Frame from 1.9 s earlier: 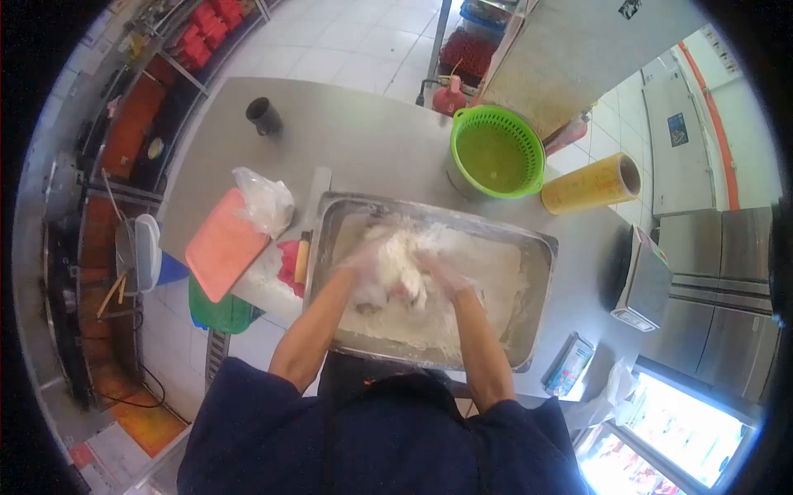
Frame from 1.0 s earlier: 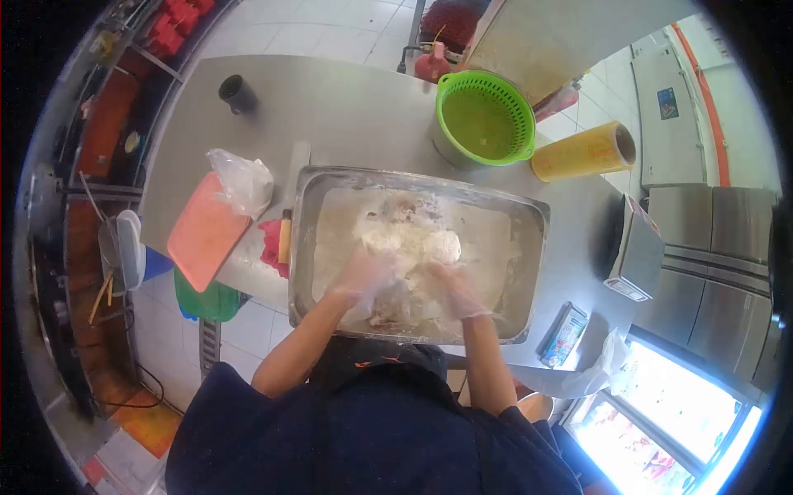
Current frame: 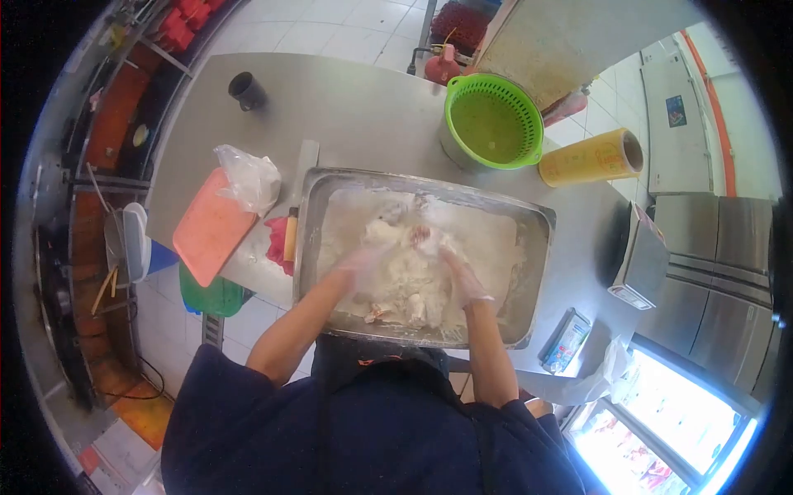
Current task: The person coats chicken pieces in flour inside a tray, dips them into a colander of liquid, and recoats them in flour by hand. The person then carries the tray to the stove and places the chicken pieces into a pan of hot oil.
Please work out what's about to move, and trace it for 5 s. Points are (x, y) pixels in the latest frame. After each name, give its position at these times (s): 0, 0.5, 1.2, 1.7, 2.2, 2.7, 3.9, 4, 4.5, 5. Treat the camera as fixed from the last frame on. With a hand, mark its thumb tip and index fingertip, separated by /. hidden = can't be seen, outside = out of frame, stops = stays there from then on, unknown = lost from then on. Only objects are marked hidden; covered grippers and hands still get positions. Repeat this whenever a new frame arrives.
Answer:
batch of chicken pieces: (406, 266) (402, 266) (406, 249) (412, 235) (404, 249) (408, 245) (407, 265) (407, 268) (420, 245) (414, 257)
left hand: (388, 256)/(390, 245) (362, 263)/(364, 264) (361, 229)/(327, 211) (398, 207)/(396, 211) (392, 234)/(404, 243) (398, 220)/(351, 204) (413, 262)/(409, 252) (410, 264)/(401, 242) (381, 204)/(360, 189) (373, 220)/(380, 226)
right hand: (443, 252)/(436, 254) (445, 300)/(452, 288) (466, 246)/(470, 234) (446, 233)/(445, 227) (430, 252)/(424, 247) (475, 235)/(485, 229) (432, 266)/(424, 260) (431, 277)/(433, 264) (478, 228)/(492, 226) (448, 267)/(450, 247)

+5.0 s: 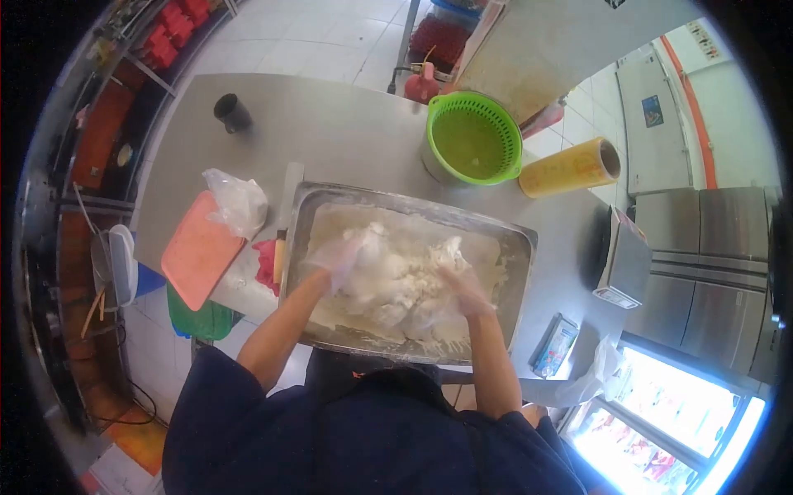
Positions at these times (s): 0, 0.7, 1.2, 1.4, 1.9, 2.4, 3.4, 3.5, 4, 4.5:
batch of chicken pieces: (401, 275) (398, 274) (404, 263) (400, 261) (413, 277) (401, 265) (391, 281) (397, 281) (399, 274) (412, 259)
left hand: (360, 241)/(367, 246) (386, 270)/(390, 255) (392, 249)/(392, 229) (372, 234)/(388, 243) (401, 279)/(397, 275) (359, 235)/(332, 224) (358, 267)/(351, 259) (363, 268)/(361, 258) (381, 285)/(393, 273) (411, 251)/(406, 238)
right hand: (435, 283)/(435, 263) (415, 310)/(415, 299) (427, 243)/(422, 232) (440, 247)/(432, 248) (440, 286)/(432, 287) (465, 263)/(463, 264) (446, 292)/(451, 269) (444, 300)/(447, 275) (412, 284)/(420, 257) (423, 292)/(431, 286)

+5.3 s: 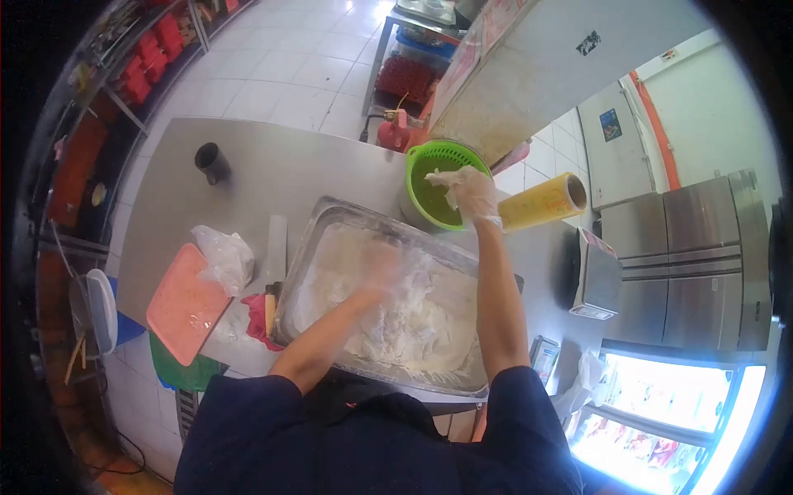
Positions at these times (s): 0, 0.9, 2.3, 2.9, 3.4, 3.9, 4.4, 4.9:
left hand: (399, 263)/(393, 257) (386, 320)/(381, 296) (373, 293)/(363, 282) (349, 312)/(336, 295) (380, 329)/(374, 309) (409, 319)/(408, 317) (419, 287)/(405, 277) (403, 300)/(395, 282)
right hand: (447, 178)/(449, 176) (426, 330)/(435, 314) (464, 179)/(465, 172) (428, 349)/(443, 341) (439, 342)/(448, 326) (418, 335)/(428, 315) (463, 203)/(466, 193) (460, 286)/(463, 276)

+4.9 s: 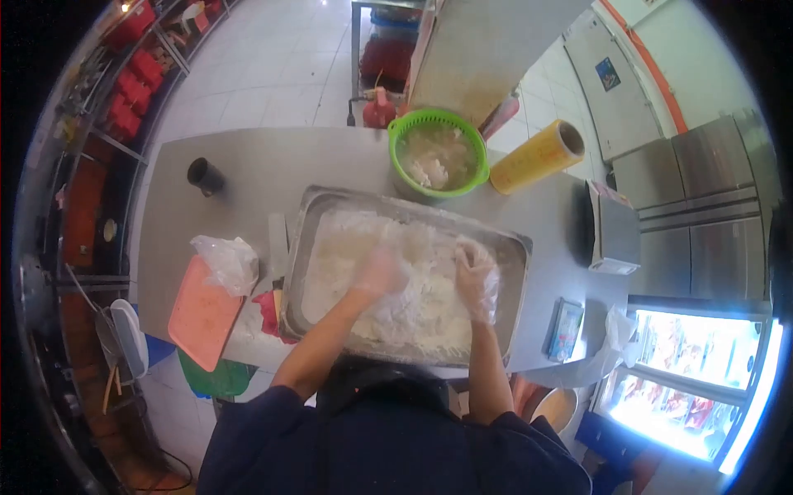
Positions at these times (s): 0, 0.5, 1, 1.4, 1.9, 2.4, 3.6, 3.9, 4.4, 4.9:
left hand: (405, 276)/(395, 259) (378, 282)/(369, 270) (405, 296)/(382, 286) (398, 318)/(385, 297) (390, 302)/(382, 293) (415, 305)/(404, 280) (375, 280)/(365, 286) (383, 278)/(380, 276) (354, 284)/(339, 267) (372, 264)/(357, 243)
right hand: (458, 254)/(461, 243) (442, 299)/(458, 283) (438, 310)/(446, 300) (452, 318)/(463, 306) (432, 311)/(440, 298) (414, 317)/(409, 299) (422, 304)/(439, 306) (399, 283)/(390, 284) (426, 251)/(438, 253) (408, 281)/(407, 281)

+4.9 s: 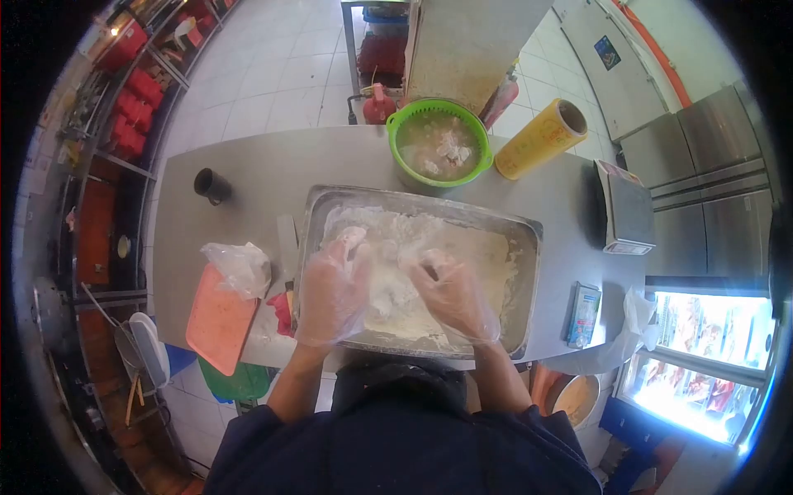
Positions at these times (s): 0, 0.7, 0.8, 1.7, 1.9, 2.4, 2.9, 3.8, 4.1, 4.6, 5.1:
green plastic colander: (439, 142) (440, 143) (439, 142) (444, 129) (446, 128) (491, 223) (489, 232) (439, 140) stops
batch of chicken pieces: (440, 148) (441, 148) (440, 147) (444, 135) (449, 134) (458, 216) (463, 308) stops
floured chicken piece: hidden hidden hidden hidden hidden hidden hidden (423, 270) (445, 277) (436, 145) hidden
left hand: (375, 258)/(360, 238) (399, 118)/(385, 109) (404, 122)/(389, 111) (398, 100)/(385, 86) (403, 113)/(388, 97) (431, 259)/(419, 251) (426, 253)/(421, 238) (398, 264)/(396, 256) (358, 236)/(347, 233) (354, 237)/(344, 229) (377, 254)/(367, 238)
right hand: (413, 272)/(413, 273) (480, 152)/(494, 159) (481, 152)/(495, 159) (495, 113)/(507, 122) (504, 133)/(509, 139) (539, 260)/(543, 250) (548, 244)/(551, 230) (413, 276)/(414, 266) (439, 277)/(442, 269) (436, 138)/(443, 136) (381, 265)/(387, 236)

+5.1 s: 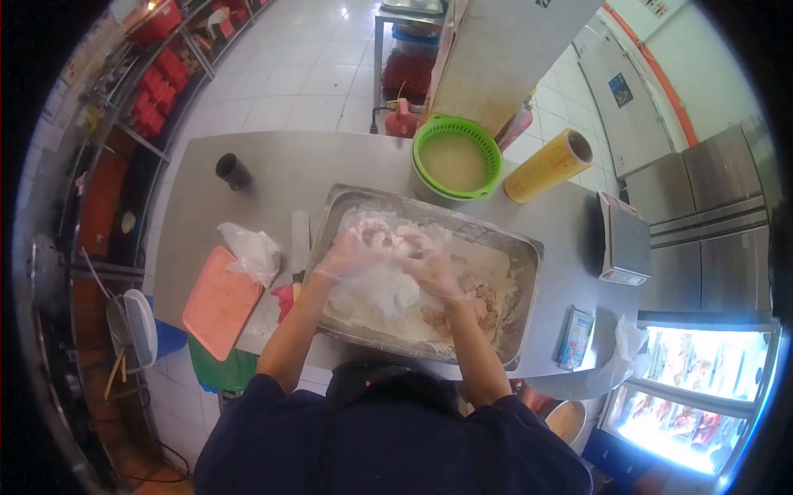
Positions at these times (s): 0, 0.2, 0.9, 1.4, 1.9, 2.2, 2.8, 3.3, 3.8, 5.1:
floured chicken piece: (406, 244) (424, 262) (417, 188) hidden hidden hidden hidden hidden hidden hidden
floured chicken piece: hidden hidden hidden hidden (352, 273) (355, 274) (389, 290) (429, 292) (455, 143) (451, 163)
left hand: (390, 252)/(382, 237) (376, 256)/(366, 237) (350, 240)/(352, 234) (348, 281)/(344, 263) (356, 281)/(348, 269) (361, 286)/(352, 277) (387, 296)/(378, 284) (371, 265)/(368, 253) (380, 261)/(377, 259) (351, 277)/(347, 275)
right hand: (394, 262)/(402, 236) (408, 274)/(414, 260) (422, 194)/(419, 192) (412, 308)/(414, 307) (426, 314)/(428, 313) (428, 310)/(433, 313) (390, 300)/(392, 291) (426, 297)/(432, 292) (458, 130)/(470, 135) (394, 299)/(392, 293)

